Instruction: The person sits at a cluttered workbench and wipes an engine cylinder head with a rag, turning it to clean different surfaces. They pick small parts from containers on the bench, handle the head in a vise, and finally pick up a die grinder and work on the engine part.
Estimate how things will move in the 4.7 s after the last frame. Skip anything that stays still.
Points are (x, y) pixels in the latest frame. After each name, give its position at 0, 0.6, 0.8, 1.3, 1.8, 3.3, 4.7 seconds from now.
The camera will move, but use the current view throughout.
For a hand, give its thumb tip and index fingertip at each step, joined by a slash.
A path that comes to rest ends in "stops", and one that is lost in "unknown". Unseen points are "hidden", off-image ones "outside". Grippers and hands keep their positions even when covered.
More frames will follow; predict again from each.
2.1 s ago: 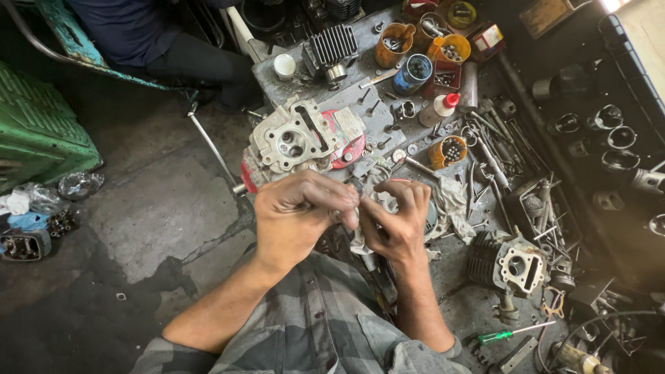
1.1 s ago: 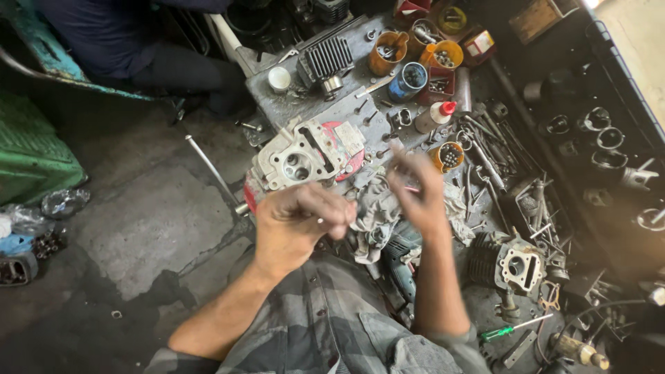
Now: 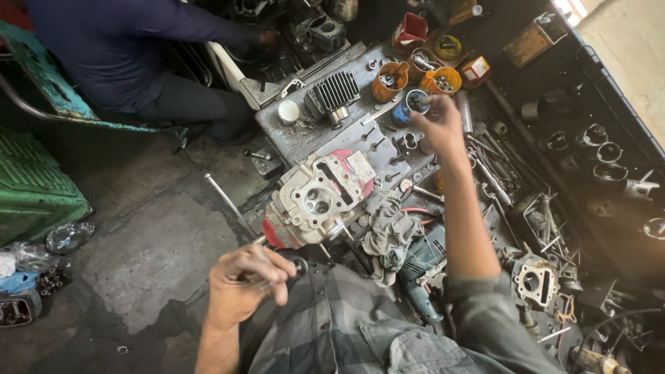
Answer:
small engine valve: (289, 267) (375, 245) (380, 255) (384, 270) (390, 275) (366, 245) (349, 260)
left hand: (282, 284)/(274, 278) (365, 257)/(362, 255) (373, 260)/(371, 264) (384, 271)/(380, 277) (388, 282)/(383, 281) (362, 262)/(355, 262) (351, 291)/(356, 295)
right hand: (414, 117)/(422, 105) (435, 250)/(383, 210) (435, 257)/(386, 221) (405, 287)/(391, 229) (384, 281)/(399, 223) (370, 258)/(383, 225) (358, 248)/(368, 230)

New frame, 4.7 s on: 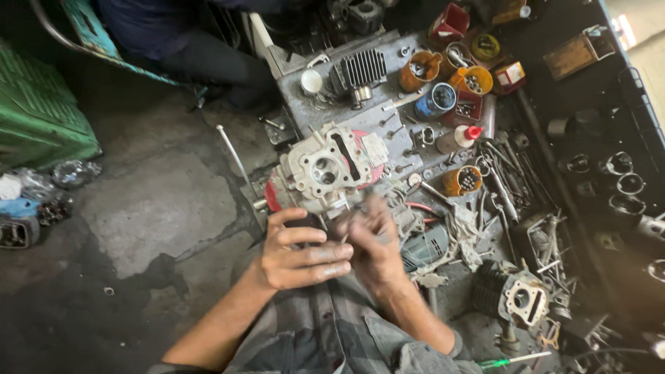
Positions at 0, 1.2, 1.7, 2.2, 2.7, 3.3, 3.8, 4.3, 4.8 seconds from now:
small engine valve: (345, 235) (336, 148) (332, 148) (325, 152) (320, 161) (314, 171) (314, 173) (312, 170) (308, 171)
dirty grey rag: (403, 216) (403, 216) (403, 216) (403, 216) (403, 216) (403, 216) (403, 216) (403, 216) (436, 241)
left hand: (341, 264)/(346, 268) (273, 201)/(259, 178) (285, 213)/(273, 190) (296, 249)/(286, 234) (327, 208)/(336, 176) (305, 210)/(323, 180) (299, 212)/(326, 179) (313, 209)/(327, 176) (323, 209)/(325, 176)
right hand: (356, 224)/(370, 210) (354, 161)/(341, 134) (357, 175)/(331, 143) (368, 202)/(374, 187) (354, 214)/(333, 197) (335, 212)/(328, 198) (330, 210)/(322, 196) (335, 202)/(327, 197) (497, 244)/(513, 244)

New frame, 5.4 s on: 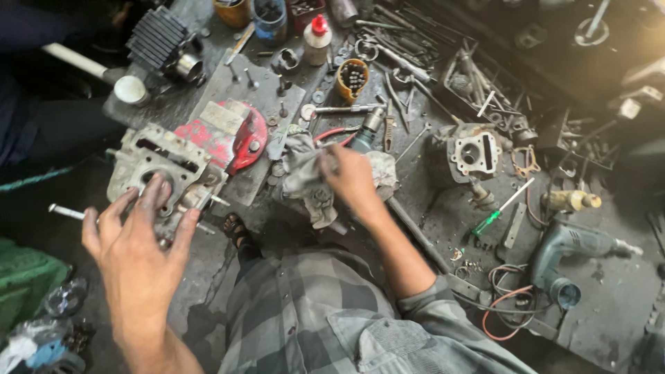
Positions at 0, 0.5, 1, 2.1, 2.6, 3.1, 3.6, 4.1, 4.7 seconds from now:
small engine valve: (157, 187) (163, 187) (163, 189) (169, 184) (169, 184) (169, 184) (166, 178) (170, 181) hidden
dirty grey rag: (317, 182) (452, 92) (463, 64) (449, 61) stops
thin metal rod: hidden (302, 151) (302, 151) (302, 151) (305, 149) (315, 154) (235, 215) hidden hidden
left hand: (195, 214)/(161, 183) (195, 211)/(168, 187) (194, 218)/(170, 190) (331, 210)/(335, 202) (302, 227)/(305, 220) (281, 265)/(284, 246) (188, 229)/(157, 176) (175, 227)/(168, 183) (157, 228)/(174, 179)
right hand: (325, 158)/(332, 145) (624, 7)/(634, 22) (468, 43)/(501, 18) (358, 213)/(379, 174) (298, 155)/(315, 158) (334, 136)/(323, 122) (250, 193)/(246, 188) (240, 195)/(236, 187) (232, 212)/(232, 188)

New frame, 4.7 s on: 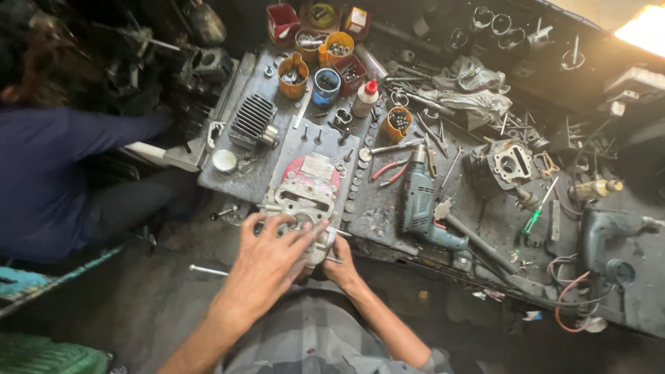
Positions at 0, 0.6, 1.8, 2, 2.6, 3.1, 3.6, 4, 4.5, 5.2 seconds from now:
left hand: (304, 264)/(324, 218) (307, 264)/(322, 223) (301, 266)/(319, 226) (300, 265)/(314, 230) (303, 261)/(324, 223) (306, 259)/(323, 225) (310, 229)/(313, 184) (302, 249)/(320, 191) (296, 259)/(310, 202) (299, 255)/(314, 199)
right hand: (314, 253)/(312, 231) (324, 245)/(317, 237) (312, 253)/(301, 246) (313, 254)/(302, 247) (315, 254)/(305, 246) (315, 250)/(305, 240) (321, 248)/(314, 243) (312, 258)/(306, 250) (305, 267)/(295, 260) (310, 257)/(303, 246)

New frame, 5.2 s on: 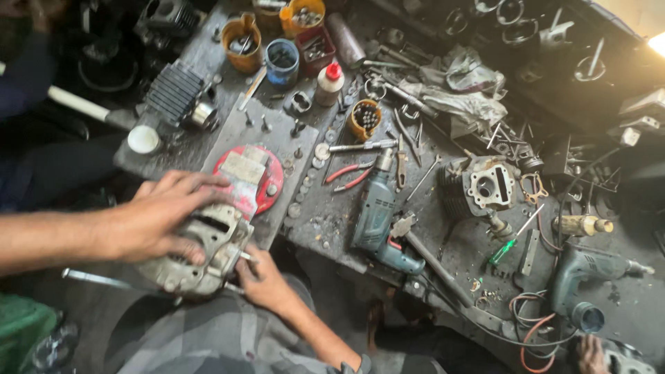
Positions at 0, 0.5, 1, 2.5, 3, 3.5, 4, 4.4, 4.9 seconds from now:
left hand: (202, 269)/(237, 201) (201, 271)/(237, 200) (196, 276)/(236, 196) (196, 277)/(233, 200) (195, 275)/(235, 195) (221, 225)/(238, 187) (124, 226)/(108, 210) (72, 198)/(66, 182) (197, 193)/(181, 154)
right hand: (234, 264)/(229, 249) (241, 262)/(236, 252) (241, 275)/(234, 263) (241, 277)/(234, 265) (234, 269)/(225, 260) (265, 256)/(258, 244) (284, 256)/(275, 244) (304, 231)/(304, 218) (217, 237)/(209, 225)

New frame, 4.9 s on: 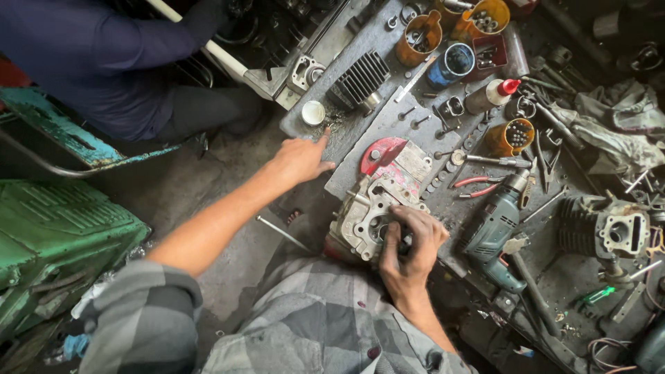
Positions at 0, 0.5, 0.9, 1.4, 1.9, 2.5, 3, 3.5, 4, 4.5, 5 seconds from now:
thin metal rod: hidden hidden hidden (447, 252) (439, 255) (438, 263) (431, 257) (429, 252) hidden hidden hidden
left hand: (333, 168)/(325, 128) (344, 174)/(321, 123) (342, 174)/(320, 124) (345, 172)/(345, 123) (387, 320)/(388, 226) (405, 327)/(394, 237) (371, 341)/(380, 308) (377, 278)/(375, 262) (388, 212)/(391, 202) (386, 223)/(388, 212) (389, 232)/(390, 221)
right hand: (392, 222)/(397, 213) (390, 231)/(392, 222) (388, 234)/(387, 227) (430, 238)/(442, 234) (424, 250)/(443, 248) (418, 256)/(433, 254) (434, 263)/(451, 260) (442, 252)/(451, 247) (385, 226)/(415, 204) (385, 218)/(419, 192) (389, 210)/(433, 188)

